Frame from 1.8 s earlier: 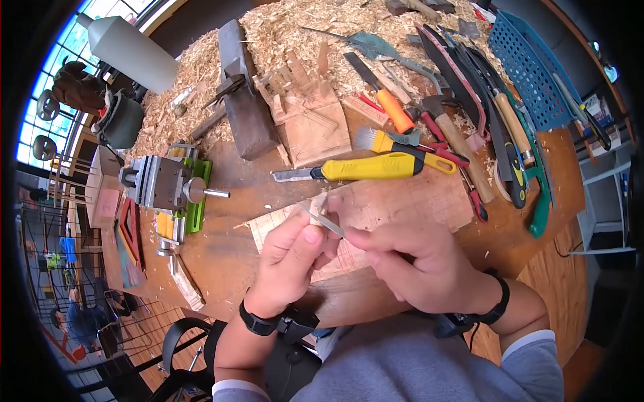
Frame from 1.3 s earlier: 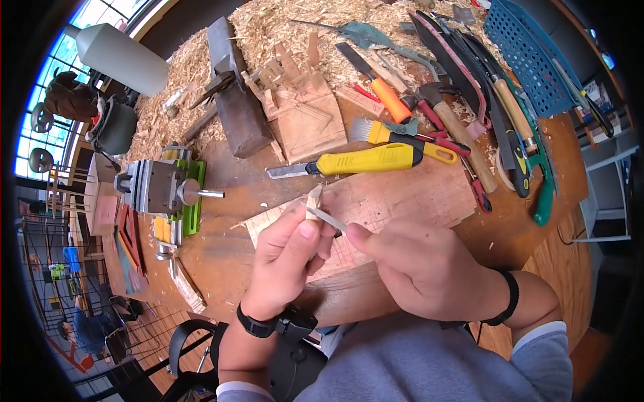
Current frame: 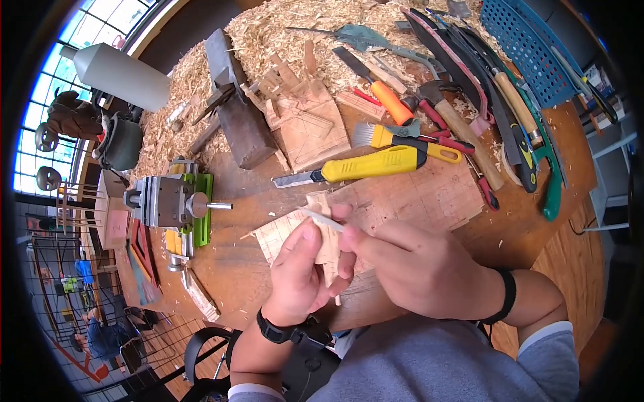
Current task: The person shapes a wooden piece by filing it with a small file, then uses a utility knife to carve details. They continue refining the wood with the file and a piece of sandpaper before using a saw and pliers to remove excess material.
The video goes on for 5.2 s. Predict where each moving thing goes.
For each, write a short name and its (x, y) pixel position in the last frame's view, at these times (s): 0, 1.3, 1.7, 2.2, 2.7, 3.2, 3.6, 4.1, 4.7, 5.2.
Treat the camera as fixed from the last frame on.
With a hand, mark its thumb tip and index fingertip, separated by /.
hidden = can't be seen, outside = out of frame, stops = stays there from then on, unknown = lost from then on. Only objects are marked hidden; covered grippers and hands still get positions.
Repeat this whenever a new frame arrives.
small carved wooden piece: (327, 241) (315, 251) (315, 244) (317, 237) (309, 243) (323, 246) (322, 242) (319, 240) (310, 236) (315, 236)
small metal file: (328, 222) (326, 254) (337, 255) (338, 247) (360, 255) (338, 218) (344, 220) (336, 193) (322, 217) (322, 174)
left hand: (296, 226)/(338, 207) (309, 262)/(340, 227) (311, 258)/(340, 226) (314, 251)/(339, 221) (289, 245)/(325, 218) (293, 220)/(337, 207) (296, 214)/(338, 204) (290, 214)/(333, 205) (283, 213)/(324, 199) (287, 214)/(325, 199)
right hand: (378, 266)/(353, 232) (390, 276)/(352, 260) (390, 280)/(353, 258) (388, 275)/(354, 251) (413, 278)/(379, 257) (393, 251)/(369, 227) (395, 247)/(365, 226) (386, 233)/(350, 201) (376, 246)/(334, 220) (374, 210)/(333, 184)

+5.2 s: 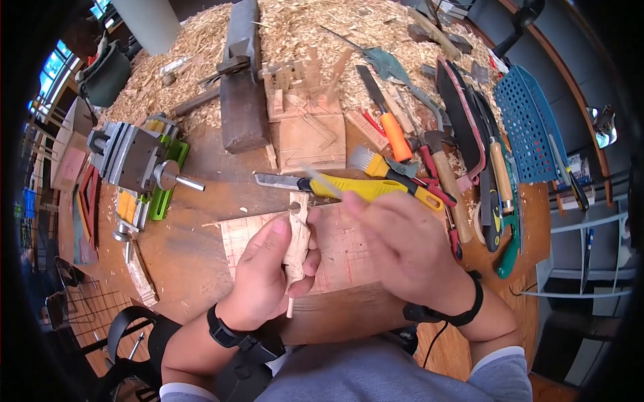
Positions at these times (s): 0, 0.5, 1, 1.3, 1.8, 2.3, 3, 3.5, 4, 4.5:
small carved wooden piece: (297, 247) (285, 237) (289, 244) (291, 243) (284, 230) (299, 234) (296, 227) (267, 225) (261, 224) (270, 233)
small metal file: (330, 188) (297, 215) (297, 234) (309, 221) (322, 210) (307, 231) (310, 223) (314, 227) (307, 226) (314, 222)
left hand: (275, 217)/(314, 212) (262, 218)/(303, 196) (278, 230)/(311, 210) (276, 231)/(313, 208) (275, 230)/(298, 198) (286, 243)/(308, 207) (299, 241)/(307, 204) (288, 237)/(276, 211) (280, 237)/(272, 218) (284, 229)/(284, 208)
right hand: (368, 238)/(342, 203) (347, 248)/(314, 225) (346, 259)/(312, 241) (357, 255)/(324, 229) (369, 248)/(335, 220) (361, 260)/(320, 236) (361, 249)/(324, 228) (368, 253)/(328, 233) (359, 257)/(318, 232) (366, 244)/(334, 223)

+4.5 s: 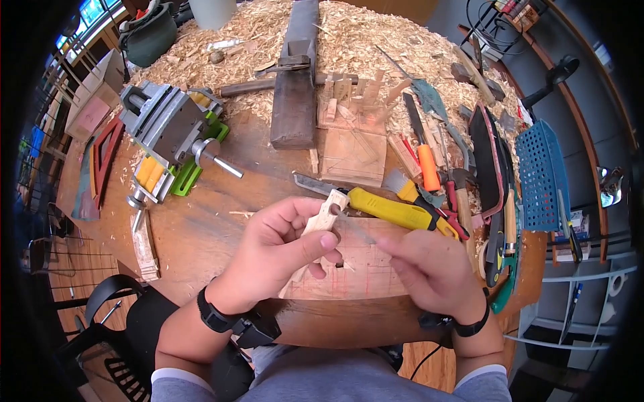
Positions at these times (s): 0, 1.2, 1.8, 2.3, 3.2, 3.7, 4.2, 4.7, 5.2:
small carved wooden piece: (314, 234) (329, 250) (332, 244) (334, 242) (322, 250) (321, 249) (326, 246) (307, 220) (324, 224)
small metal file: (358, 231) (363, 250) (356, 240) (359, 237) (360, 231) (351, 226) (348, 222) (363, 214) (360, 229)
left hand: (330, 233)/(331, 213) (340, 263)/(353, 247) (345, 249)/(350, 252) (346, 251)/(356, 244) (331, 236)/(351, 219) (332, 231)/(352, 217) (340, 237)/(355, 231) (309, 211)/(324, 190) (328, 240)/(334, 199)
right hand: (399, 259)/(380, 235) (398, 269)/(378, 254) (387, 262)/(373, 249) (390, 263)/(374, 242) (392, 252)/(381, 237) (387, 253)/(372, 235) (383, 255)/(370, 234) (390, 245)/(380, 227) (386, 265)/(368, 243)

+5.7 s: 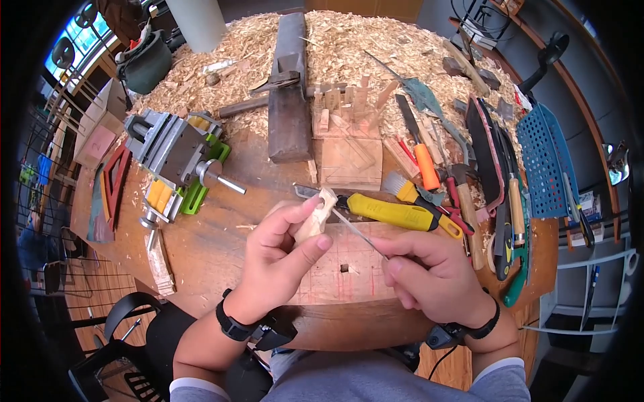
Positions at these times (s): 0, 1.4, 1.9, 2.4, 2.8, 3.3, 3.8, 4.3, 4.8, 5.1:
small carved wooden piece: (313, 223) (316, 253) (314, 245) (320, 241) (330, 258) (348, 217) (327, 228) (317, 227) (319, 232) (314, 227)
small metal file: (360, 233) (373, 210) (365, 212) (368, 223) (400, 199) (411, 197) (353, 253) (332, 248) (337, 242) (355, 238)
left hand: (325, 247)/(320, 202) (311, 224)/(335, 214) (313, 229)/(329, 202) (324, 237)/(330, 201) (331, 251)/(346, 228) (287, 209)/(292, 185) (311, 231)/(334, 206) (297, 220)/(335, 200) (298, 225)/(340, 207) (291, 227)/(336, 199)
right hand: (389, 266)/(366, 245) (403, 236)/(388, 213) (400, 241)/(384, 218) (406, 248)/(386, 231) (398, 236)/(390, 220) (404, 254)/(394, 236) (355, 298)/(351, 277) (371, 270)/(347, 250) (376, 264)/(354, 243) (387, 260)/(371, 235)

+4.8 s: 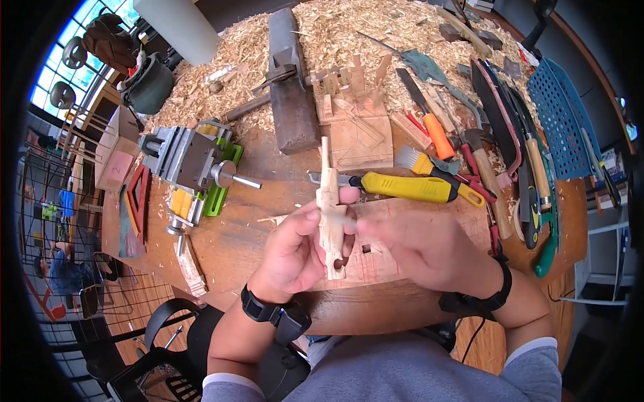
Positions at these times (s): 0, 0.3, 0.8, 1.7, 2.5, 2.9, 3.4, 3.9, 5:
small carved wooden piece: (330, 214) (324, 209) (330, 213) (332, 215) (350, 196) (376, 240) (378, 242) stops
small metal file: (347, 222) (364, 216) (372, 212) (376, 218) (399, 227) (440, 214) (390, 241) stops
left hand: (307, 210)/(349, 187) (300, 212)/(344, 180) (313, 224)/(336, 181) (316, 226)/(341, 184) (346, 225)/(347, 199) (357, 252)/(361, 231) (360, 252)/(360, 241) (363, 252)/(361, 244) (366, 251)/(361, 247)
right hand: (390, 241)/(363, 221) (399, 235)/(379, 211) (383, 251)/(392, 231) (380, 250)/(391, 234) (419, 256)/(407, 241) (458, 244)/(447, 217) (422, 271)/(403, 250) (422, 275)/(403, 250) (414, 285)/(401, 252)

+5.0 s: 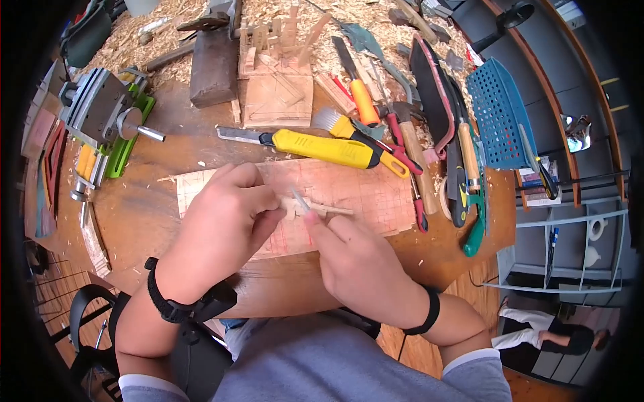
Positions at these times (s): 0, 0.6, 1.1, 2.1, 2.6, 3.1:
small metal file: (303, 204) (305, 212) (306, 209) (334, 208) (303, 204) (295, 196)
left hand: (275, 216)/(269, 210) (280, 216)/(267, 215) (283, 215)/(271, 213) (265, 208)/(274, 196) (283, 275)/(307, 222) (277, 278)/(304, 226)
right hand: (332, 257)/(316, 218) (329, 255)/(315, 220) (325, 254)/(313, 218) (358, 243)/(344, 222) (338, 237)/(316, 214) (331, 238)/(311, 209)

